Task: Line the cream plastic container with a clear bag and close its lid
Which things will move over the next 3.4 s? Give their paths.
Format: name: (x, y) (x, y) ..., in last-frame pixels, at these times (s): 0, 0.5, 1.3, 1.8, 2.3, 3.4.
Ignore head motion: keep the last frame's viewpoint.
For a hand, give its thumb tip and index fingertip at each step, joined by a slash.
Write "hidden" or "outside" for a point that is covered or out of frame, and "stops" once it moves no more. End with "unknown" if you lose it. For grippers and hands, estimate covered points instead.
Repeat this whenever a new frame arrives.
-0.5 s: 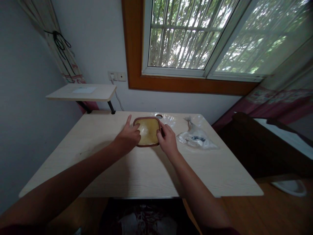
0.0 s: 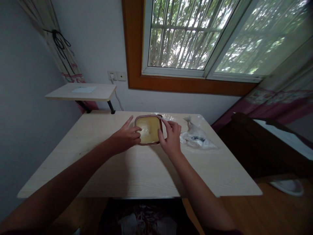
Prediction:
clear lid with brown rim: (149, 129) (149, 129) (149, 129) (146, 128) (143, 129) (144, 123)
left hand: (138, 139)/(137, 141) (139, 139)/(137, 141) (142, 141)/(140, 143) (137, 141)/(137, 142) (135, 136)/(134, 138) (133, 132)/(137, 131)
right hand: (160, 131)/(161, 121) (149, 147)/(148, 144) (155, 138)/(153, 137) (155, 138)/(153, 139) (153, 141)/(151, 143) (158, 132)/(154, 130)

